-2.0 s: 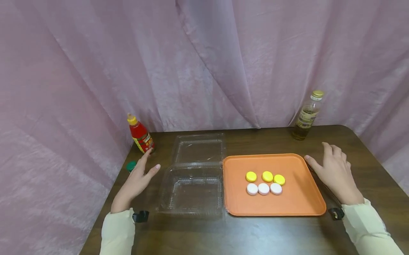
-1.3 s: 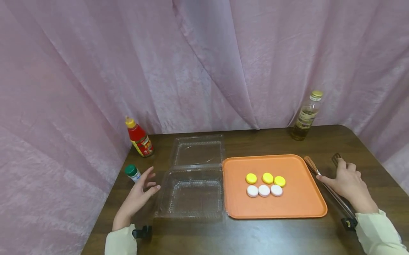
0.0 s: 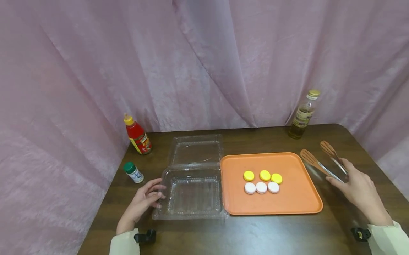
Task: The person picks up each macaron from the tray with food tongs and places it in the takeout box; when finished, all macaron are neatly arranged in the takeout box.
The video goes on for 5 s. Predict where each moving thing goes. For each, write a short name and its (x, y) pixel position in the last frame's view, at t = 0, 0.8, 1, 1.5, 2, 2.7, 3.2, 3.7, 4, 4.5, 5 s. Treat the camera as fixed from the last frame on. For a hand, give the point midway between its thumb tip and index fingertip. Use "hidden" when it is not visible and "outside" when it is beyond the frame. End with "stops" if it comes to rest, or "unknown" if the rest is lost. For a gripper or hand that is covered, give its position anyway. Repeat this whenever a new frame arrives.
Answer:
metal food tongs: (338, 174) (336, 175) (333, 175) (321, 182) (316, 189) (316, 187) (308, 180) (295, 174) (288, 172) (267, 167) (244, 169)
yellow macaron: (277, 178) (277, 178) (277, 178) (277, 178) (277, 178) (278, 173) (271, 166) (259, 162) (252, 161) (232, 158) (210, 164)
right hand: (329, 167) (326, 175) (325, 173) (314, 183) (309, 190) (309, 189) (303, 180) (291, 174) (284, 172) (265, 168) (242, 169)

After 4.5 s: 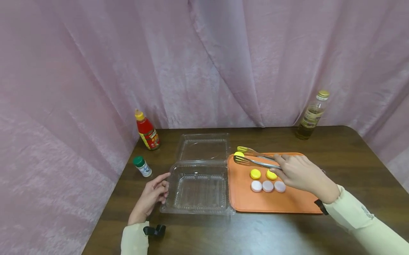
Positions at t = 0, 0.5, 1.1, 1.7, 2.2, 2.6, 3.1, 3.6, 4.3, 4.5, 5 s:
metal food tongs: (274, 164) (252, 164) (227, 171) (217, 176) (218, 176) (220, 176) (227, 174) (245, 174) (270, 174) (279, 175) (298, 178)
yellow macaron: (239, 157) (217, 161) (195, 172) (189, 179) (191, 182) stops
right hand: (272, 167) (248, 167) (223, 172) (213, 177) (213, 177) (218, 179) (224, 175) (240, 179) (265, 178) (273, 178) (291, 179)

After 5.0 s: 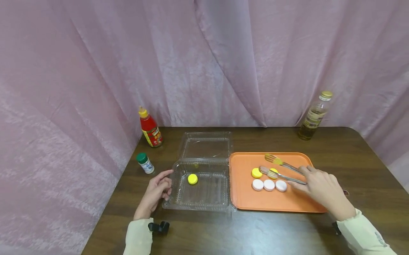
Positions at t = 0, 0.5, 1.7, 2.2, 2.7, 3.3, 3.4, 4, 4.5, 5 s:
metal food tongs: (299, 177) (306, 181) (300, 170) (287, 163) (272, 160) (249, 164) (245, 165) (231, 170) stops
yellow macaron: (273, 174) (273, 174) (266, 166) (252, 162) (237, 160) (218, 168) (215, 170) (206, 177) stops
right hand: (292, 179) (301, 183) (294, 174) (285, 168) (266, 163) (245, 168) (242, 170) (228, 175) stops

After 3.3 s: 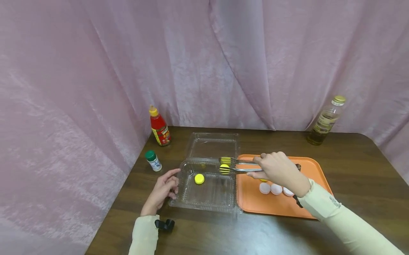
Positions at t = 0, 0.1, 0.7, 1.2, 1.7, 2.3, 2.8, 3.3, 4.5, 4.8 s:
metal food tongs: (256, 166) (253, 168) (238, 172) (238, 172) (238, 171) (255, 170) (275, 169) (293, 175) (297, 176) (296, 171)
yellow macaron: (225, 169) (222, 171) (212, 178) stops
yellow macaron: (263, 179) (263, 179) (263, 179) (263, 179) (263, 179) (263, 179) (263, 179) (263, 179) (262, 173) (259, 168)
right hand: (252, 170) (249, 172) (235, 176) (235, 176) (234, 174) (251, 174) (269, 174) (288, 180) (290, 179) (291, 177)

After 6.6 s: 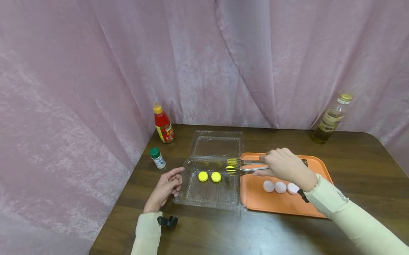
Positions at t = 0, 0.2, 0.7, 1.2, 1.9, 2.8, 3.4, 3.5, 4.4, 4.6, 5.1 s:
metal food tongs: (263, 166) (258, 166) (253, 167) (257, 167) (274, 171) (299, 189) (306, 187) (306, 186) (298, 174) (293, 170) (275, 166)
pale pink macaron: (268, 186) (268, 186) (268, 186) (268, 186) (268, 186) (268, 186) (268, 185) (268, 184) (261, 174) (255, 171) (237, 169)
right hand: (260, 172) (256, 172) (251, 173) (256, 173) (268, 175) (292, 194) (301, 192) (300, 192) (294, 180) (289, 176) (271, 172)

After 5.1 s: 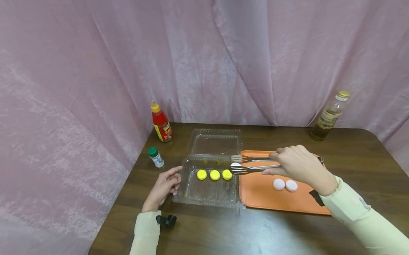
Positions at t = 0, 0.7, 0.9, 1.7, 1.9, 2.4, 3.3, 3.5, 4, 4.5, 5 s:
metal food tongs: (273, 164) (246, 166) (241, 169) (226, 178) (224, 178) (223, 179) (245, 175) (249, 174) (265, 173) (287, 176) (307, 183)
pale pink macaron: (236, 168) (211, 171) (207, 174) (197, 185) (197, 186) stops
right hand: (270, 170) (245, 173) (238, 175) (224, 183) (222, 183) (221, 185) (240, 178) (245, 178) (261, 179) (283, 182) (302, 189)

